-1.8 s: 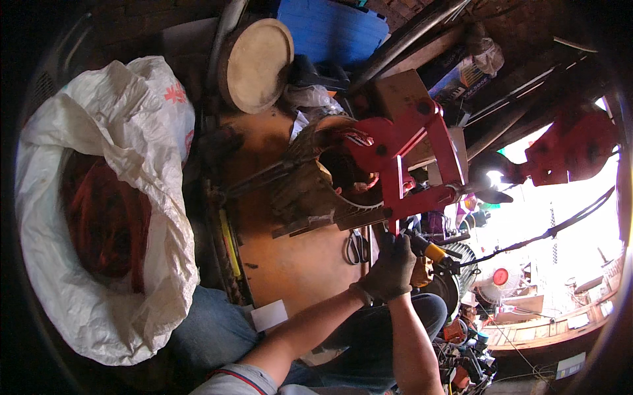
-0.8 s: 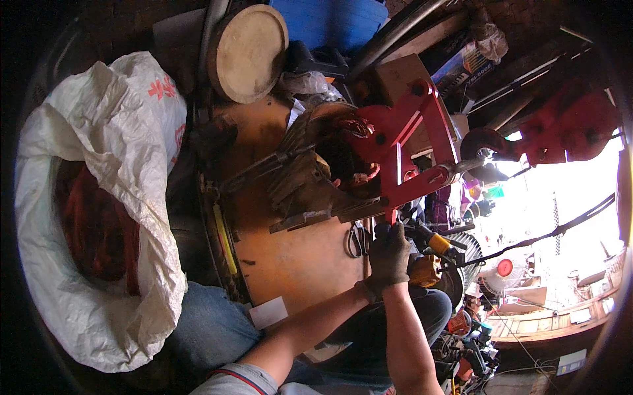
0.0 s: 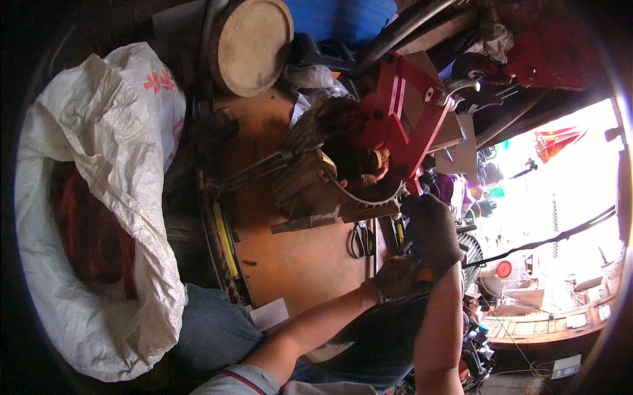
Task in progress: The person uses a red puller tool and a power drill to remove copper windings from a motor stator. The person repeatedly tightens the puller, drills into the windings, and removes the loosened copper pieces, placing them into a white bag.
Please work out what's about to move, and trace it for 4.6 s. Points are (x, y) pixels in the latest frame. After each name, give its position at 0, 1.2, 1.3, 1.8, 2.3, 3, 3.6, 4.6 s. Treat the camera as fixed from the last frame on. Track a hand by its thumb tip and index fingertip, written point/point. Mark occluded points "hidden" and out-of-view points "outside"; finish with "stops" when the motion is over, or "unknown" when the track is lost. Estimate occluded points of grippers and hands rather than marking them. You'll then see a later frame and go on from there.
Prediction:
red scissor puller clamp: (398, 117) (410, 108) (410, 109) (426, 111) (419, 105) (436, 109) (467, 119) (508, 120)
red hoist pulley block with hook: (539, 59) (564, 49) (565, 50) (578, 58) (573, 50) hidden hidden hidden
copper winding bundle: (343, 120) (343, 120) (343, 120) (345, 126) (328, 124) (336, 126) (361, 139) (435, 150)
left hand: (429, 286)/(428, 261) (430, 287)/(428, 261) (431, 288)/(428, 261) (433, 294)/(426, 269) (432, 291)/(424, 263) (432, 293)/(424, 264) (431, 295)/(425, 263) (426, 291)/(423, 245)
right hand: (409, 220)/(408, 211) (422, 202)/(426, 190) (423, 190)/(426, 186) (442, 197)/(438, 187) (438, 185)/(442, 185) (456, 193)/(456, 185) (502, 212)/(499, 204) (552, 214)/(544, 193)

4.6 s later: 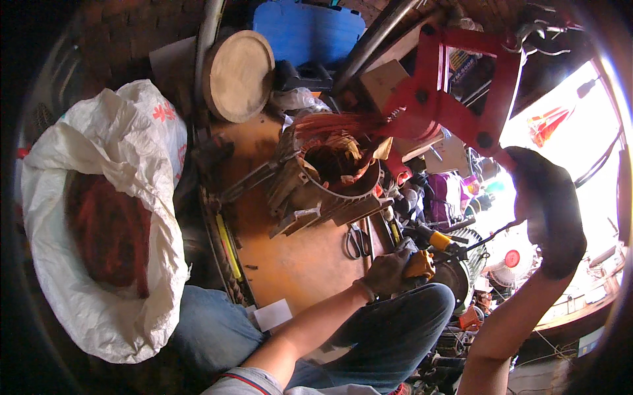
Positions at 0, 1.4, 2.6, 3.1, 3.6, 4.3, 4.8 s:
red scissor puller clamp: (451, 99) (509, 112) (488, 45) (476, 35) (490, 64) (508, 87) (500, 93)
yellow hoist control pendant: (416, 265) (516, 227) stops
copper winding bundle: (341, 124) (298, 120) hidden (80, 211) (101, 199) hidden hidden
left hand: (423, 282)/(413, 238) (359, 153)/(342, 122) unknown
right hand: (516, 172)/(506, 156) (540, 189)/(537, 181) (475, 151)/(475, 141) (463, 150)/(465, 144) (482, 160)/(482, 148) (510, 164)/(509, 154) (501, 163)/(502, 158)

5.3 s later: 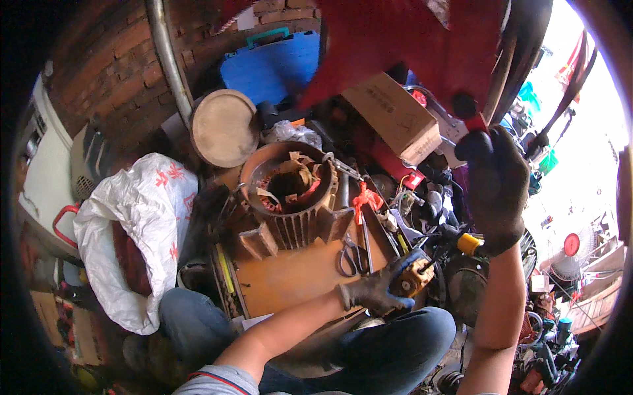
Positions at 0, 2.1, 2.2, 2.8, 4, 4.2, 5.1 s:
red scissor puller clamp: (410, 39) (452, 103) (451, 105) (416, 140) (366, 166) (367, 161) (307, 162)
red hoist pulley block with hook: hidden (547, 49) (548, 50) (535, 67) (504, 66) (509, 54) (375, 6)
yellow hoist control pendant: (413, 276) (427, 253) (427, 254) (428, 259) hidden hidden (413, 217)
left hand: (411, 309)/(420, 255) (440, 282)/(430, 245) (439, 282)/(429, 245) (443, 279)/(430, 244) (453, 281)/(457, 267) (456, 277)/(456, 260) (266, 181)/(269, 148)
right hand: (464, 148)/(465, 138) (459, 200)/(455, 202) (457, 202)/(454, 204) (435, 212)/(433, 207) (399, 225)/(402, 221) (386, 221)/(389, 214) (364, 173)/(373, 148)

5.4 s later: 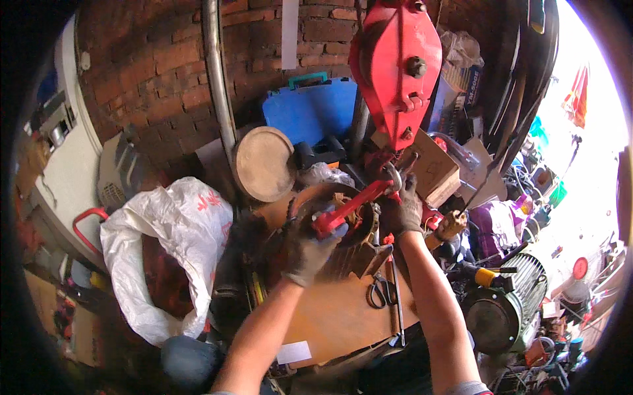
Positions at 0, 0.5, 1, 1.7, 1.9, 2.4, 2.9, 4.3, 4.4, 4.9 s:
red scissor puller clamp: (351, 205) (343, 173) (309, 190) (308, 187) (317, 178) (297, 184) (327, 192) (337, 196) (339, 198) (343, 200)
red hoist pulley block with hook: (398, 69) (371, 62) (307, 59) (305, 73) (311, 72) (238, 66) (280, 80) (292, 95) (298, 97) (308, 101)
yellow hoist control pendant: (447, 229) (447, 229) (447, 229) (447, 229) (447, 229) (447, 229) (447, 229) (414, 236) (416, 238) (420, 239)
left hand: (345, 228)/(332, 210) (334, 218)/(331, 200) (265, 164)/(265, 160) (259, 162)/(262, 157) (272, 157)/(272, 152) (256, 181)/(250, 177) (279, 188)/(276, 183) (289, 181)/(287, 177) (292, 182)/(290, 179) (295, 180)/(292, 177)
right hand: (381, 197)/(398, 170) (327, 199)/(327, 189) (331, 181)/(325, 171) (331, 175)/(329, 166) (341, 169)/(338, 158) (360, 167)/(364, 149) (469, 221)/(489, 215) (431, 240)/(447, 221) (434, 242)/(452, 223) (441, 243)/(451, 231)

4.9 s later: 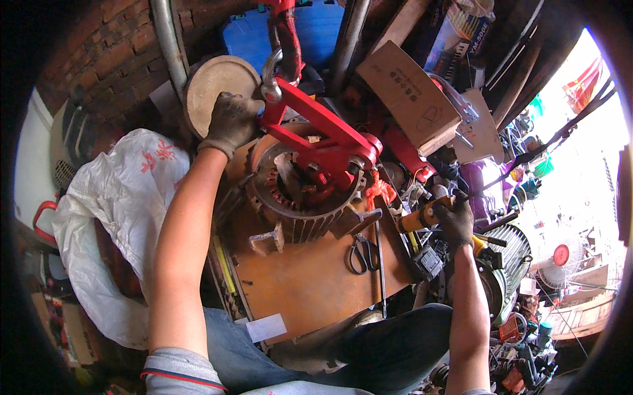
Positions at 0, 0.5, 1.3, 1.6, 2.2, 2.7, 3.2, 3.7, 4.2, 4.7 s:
red scissor puller clamp: (322, 145) (329, 147) (335, 147) (333, 141) (323, 140) (320, 133) (313, 125) (304, 109) (288, 84) (281, 60)
red hoist pulley block with hook: (284, 20) (312, 18) (344, 4) outside outside outside outside outside hidden hidden
yellow hoist control pendant: (425, 214) (428, 218) (439, 224) stops
copper winding bundle with paper scraps: (316, 192) (316, 192) (316, 192) (316, 192) (316, 192) (316, 192) (316, 192) (322, 187) (323, 182) (331, 181)
left hand: (262, 119)/(258, 115) (265, 111)/(260, 107) (250, 94)/(249, 84) (243, 83)/(235, 82) (240, 80)/(230, 80) (236, 75)/(223, 74) (232, 70)/(219, 67) (218, 63)/(210, 62) (198, 51)/(196, 44) (197, 30)/(187, 26)

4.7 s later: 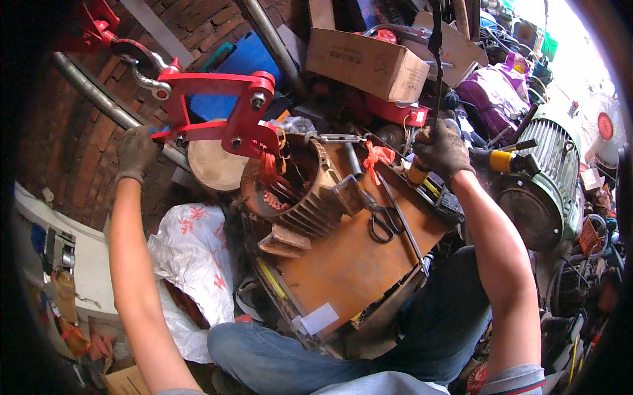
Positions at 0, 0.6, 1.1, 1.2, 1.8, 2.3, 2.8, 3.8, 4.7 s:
red scissor puller clamp: (226, 111) (205, 98) (189, 84) (180, 81) (135, 231) (169, 163) (208, 128) (214, 60) (187, 124)
yellow hoist control pendant: (422, 161) (423, 162) (423, 161) (426, 161) (426, 169) (431, 150) stops
copper winding bundle with paper scraps: (275, 176) (268, 170) (255, 166) (254, 161) (252, 216) (245, 211) (263, 218) (355, 206) (242, 311)
left hand: (159, 131)/(153, 132) (144, 129)/(139, 126) (130, 116)/(127, 116) (128, 113)/(124, 110) (237, 259)/(209, 230) (253, 248)/(231, 218) (144, 135)/(134, 106) (174, 139)/(173, 149) (120, 151)/(118, 130)
right hand: (419, 147)/(432, 126) (419, 147)/(432, 124) (420, 144)/(434, 123) (422, 145)/(436, 124) (423, 150)/(443, 119) (264, 218)/(248, 146) (264, 199)/(257, 165) (321, 190)/(326, 164) (205, 304)/(190, 297)

